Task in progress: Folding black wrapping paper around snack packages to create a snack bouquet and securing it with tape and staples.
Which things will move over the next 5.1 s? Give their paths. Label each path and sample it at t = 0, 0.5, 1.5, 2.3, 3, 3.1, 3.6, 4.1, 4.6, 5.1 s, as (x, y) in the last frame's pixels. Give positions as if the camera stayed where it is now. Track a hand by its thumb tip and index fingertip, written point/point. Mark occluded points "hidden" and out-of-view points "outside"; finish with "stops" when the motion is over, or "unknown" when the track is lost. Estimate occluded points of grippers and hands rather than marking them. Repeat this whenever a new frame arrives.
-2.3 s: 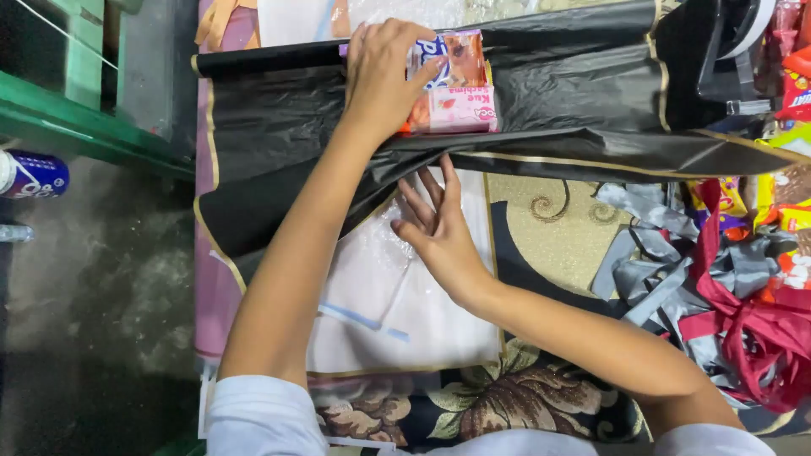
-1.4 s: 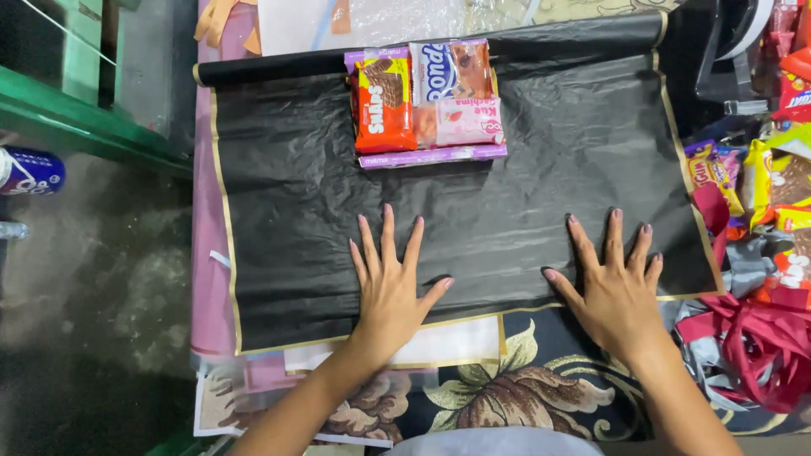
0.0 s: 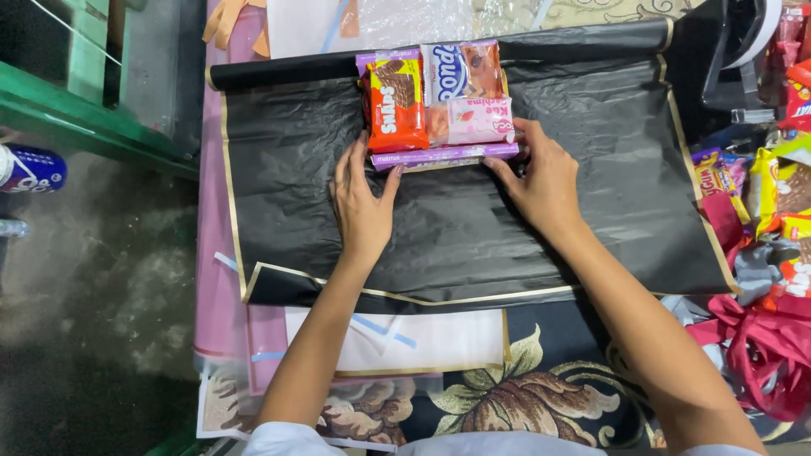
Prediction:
black wrapping paper with gold trim: (456, 184) (452, 201) (450, 192) (453, 187) (455, 187) (452, 187) (457, 194) (462, 193) (460, 189) (457, 186)
left hand: (399, 169)/(363, 135) (425, 202)/(411, 204) (470, 264)/(493, 226) (347, 88)/(350, 39) (267, 77)/(274, 65) (236, 86)/(253, 65) (324, 169)/(296, 139) (489, 313)/(473, 269) (464, 309)/(449, 294) (432, 268)/(399, 267)
right hand: (487, 164)/(510, 125) (454, 179)/(429, 170) (435, 172)/(396, 166) (507, 67)/(494, 25) (563, 46)/(571, 43) (566, 47)/(571, 41) (602, 127)/(634, 105) (474, 285)/(473, 250) (492, 310)/(497, 293) (526, 260)/(547, 261)

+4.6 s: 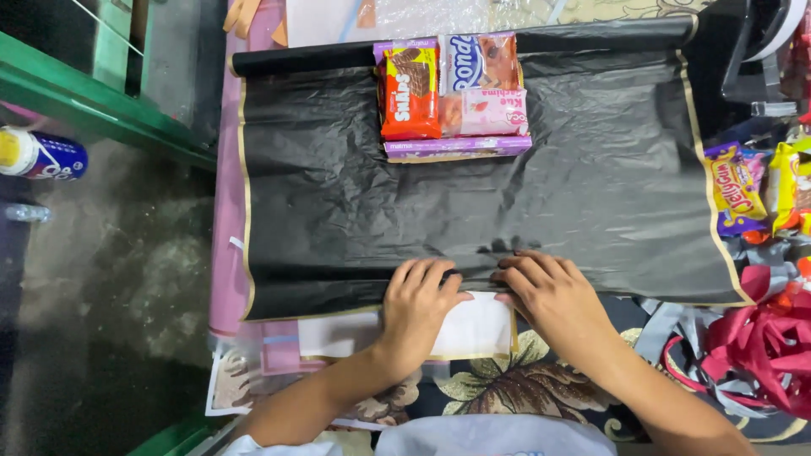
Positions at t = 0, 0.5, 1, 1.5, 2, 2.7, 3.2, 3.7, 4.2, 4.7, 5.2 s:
left hand: (472, 296)/(457, 280) (441, 254)/(409, 252) (435, 254)/(400, 243) (449, 267)/(460, 265) (453, 255)/(433, 250) (401, 233)/(382, 236) (386, 235)/(368, 231) (376, 236)/(357, 229) (390, 245)/(411, 242) (262, 220)/(282, 234) (428, 253)/(422, 230)
right hand: (500, 297)/(506, 280) (535, 249)/(557, 251) (531, 240)/(558, 230) (502, 275)/(505, 248) (520, 250)/(529, 246) (566, 236)/(595, 235) (570, 216)/(591, 215) (568, 213)/(586, 213) (565, 223)/(544, 227) stops

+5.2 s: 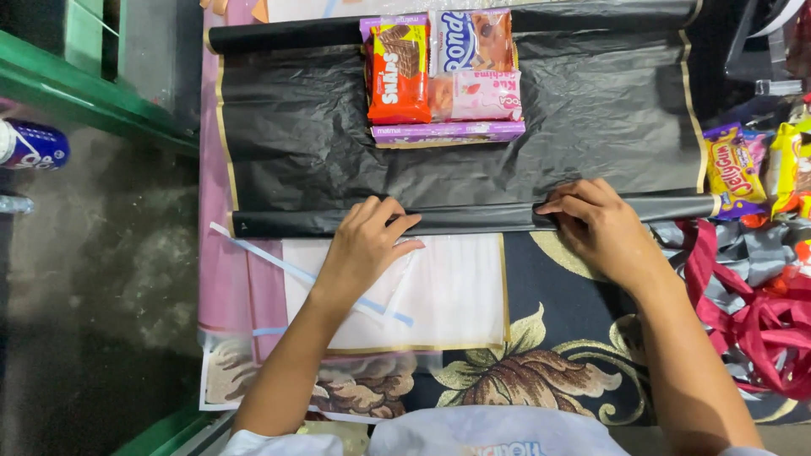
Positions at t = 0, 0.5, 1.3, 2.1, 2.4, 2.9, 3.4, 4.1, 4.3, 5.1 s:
black wrapping paper with gold trim: (456, 155) (455, 155) (455, 163) (455, 162) (453, 161) (528, 129) (529, 128) (532, 121) (530, 122) (531, 114)
bundle of snack packages: (444, 80) (444, 80) (444, 80) (444, 80) (444, 80) (441, 110) stops
left hand: (419, 245)/(413, 222) (393, 218)/(392, 213) (373, 207)/(352, 210) (367, 211)/(381, 207) (383, 217)/(375, 202) (382, 201)/(363, 197) (380, 194)/(378, 193) (386, 190)/(378, 192) (383, 193)/(378, 195) (415, 214)/(410, 191)
right hand: (556, 216)/(542, 213) (547, 220)/(553, 211) (551, 203)/(555, 194) (545, 220)/(545, 193) (552, 209)/(549, 192) (556, 193)/(567, 184) (554, 201)/(547, 188) (550, 185)/(562, 172) (509, 205)/(518, 180) (462, 176)/(473, 178)

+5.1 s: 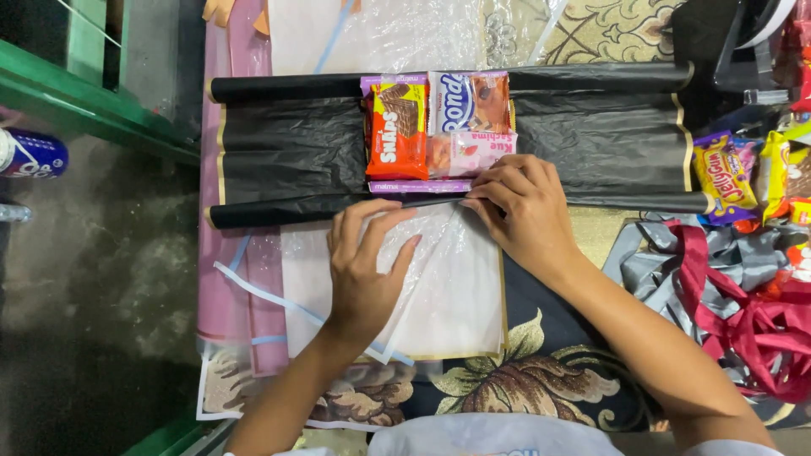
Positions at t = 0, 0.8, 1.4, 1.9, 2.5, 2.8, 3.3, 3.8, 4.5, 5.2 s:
black wrapping paper with gold trim: (532, 137) (527, 124) (529, 123) (532, 123) (529, 123) (528, 123) (532, 126) (556, 123) (560, 129) (552, 122)
piece of clear tape: hidden hidden hidden hidden hidden hidden hidden hidden (786, 106) (776, 85)
left hand: (417, 236)/(413, 215) (442, 185)/(436, 190) (451, 181)/(447, 182) (459, 181)/(459, 177) (466, 187)/(453, 183) (464, 181)/(467, 169) (463, 182)/(464, 178) (467, 176)/(469, 177) (465, 177)/(467, 177) (466, 182)/(462, 159)
right hand: (464, 196)/(474, 198) (481, 191)/(500, 186) (484, 186)/(501, 183) (484, 183)/(501, 183) (481, 186)/(500, 187) (482, 182)/(501, 187) (542, 138)/(553, 140) (804, 57)/(793, 73) (797, 98)/(786, 105) (772, 86)/(763, 108)

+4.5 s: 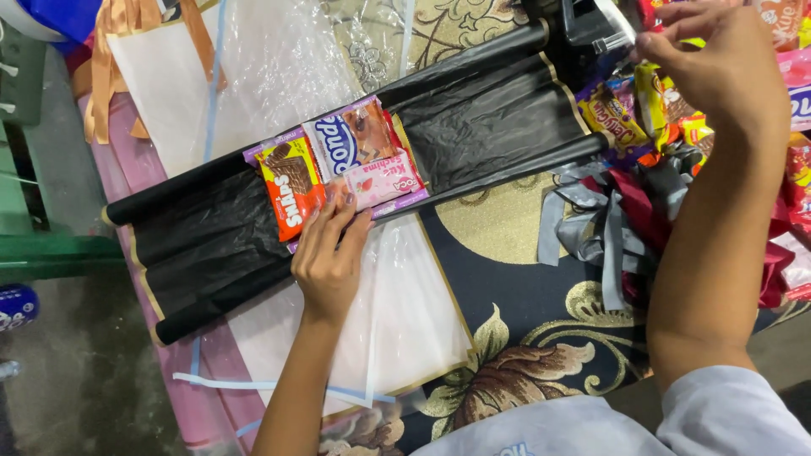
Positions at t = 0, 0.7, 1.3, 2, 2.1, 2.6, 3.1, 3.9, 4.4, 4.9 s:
black wrapping paper with gold trim: (437, 142) (426, 139) (412, 148) (409, 150) (409, 151) (408, 150) (414, 148) (408, 150) stops
piece of clear tape: (640, 46) (611, 39) (382, 220) (381, 216) (381, 216) (380, 216) (389, 212) hidden hidden hidden
left hand: (368, 217)/(369, 216) (372, 219)/(355, 202) (367, 220)/(359, 203) (367, 221)/(366, 199) (367, 220)/(367, 198) (368, 222)/(366, 196) (370, 224)/(355, 204) (300, 261)/(288, 254) (295, 256)/(289, 262) (289, 265)/(286, 261)
right hand: (645, 37)/(639, 45) (608, 41)/(610, 62) (390, 233)/(376, 184) (389, 229)/(385, 175) (389, 231)/(384, 177) (387, 227)/(381, 187) (407, 222)/(400, 207) (427, 208)/(424, 200) (428, 209)/(426, 203) (437, 204)/(426, 198)

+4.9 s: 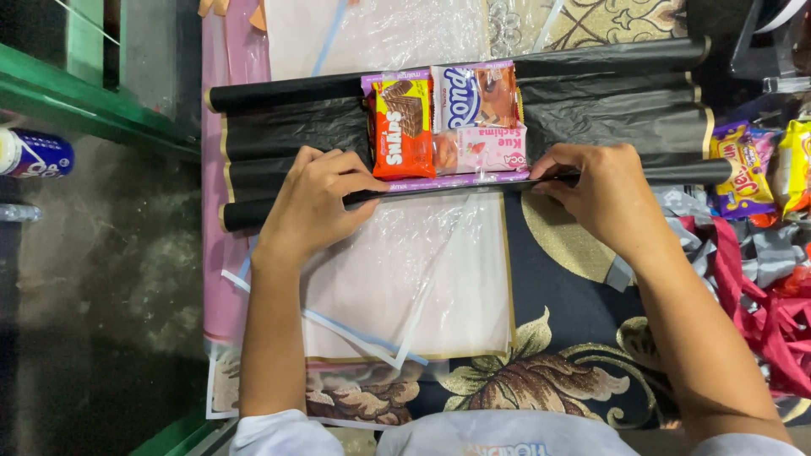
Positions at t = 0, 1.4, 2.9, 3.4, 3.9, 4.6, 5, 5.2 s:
black wrapping paper with gold trim: (539, 123) (541, 120) (575, 125) (574, 124) (573, 126) (560, 118) (545, 119) (541, 120)
piece of clear tape: hidden hidden hidden (805, 98) (778, 115) (612, 133) (447, 201) (427, 188)
left hand: (377, 199)/(378, 195) (436, 197)/(426, 180) (441, 204)/(456, 170) (440, 204)/(454, 171) (435, 196)/(452, 172) (436, 199)/(406, 152) (409, 209)/(409, 153) (404, 212)/(409, 156)
right hand: (541, 189)/(535, 179) (541, 192)/(535, 179) (805, 58)/(796, 74) (796, 105)/(796, 120) (786, 121)/(778, 127) (615, 143)/(608, 135) (454, 210)/(445, 201) (433, 193)/(425, 185)

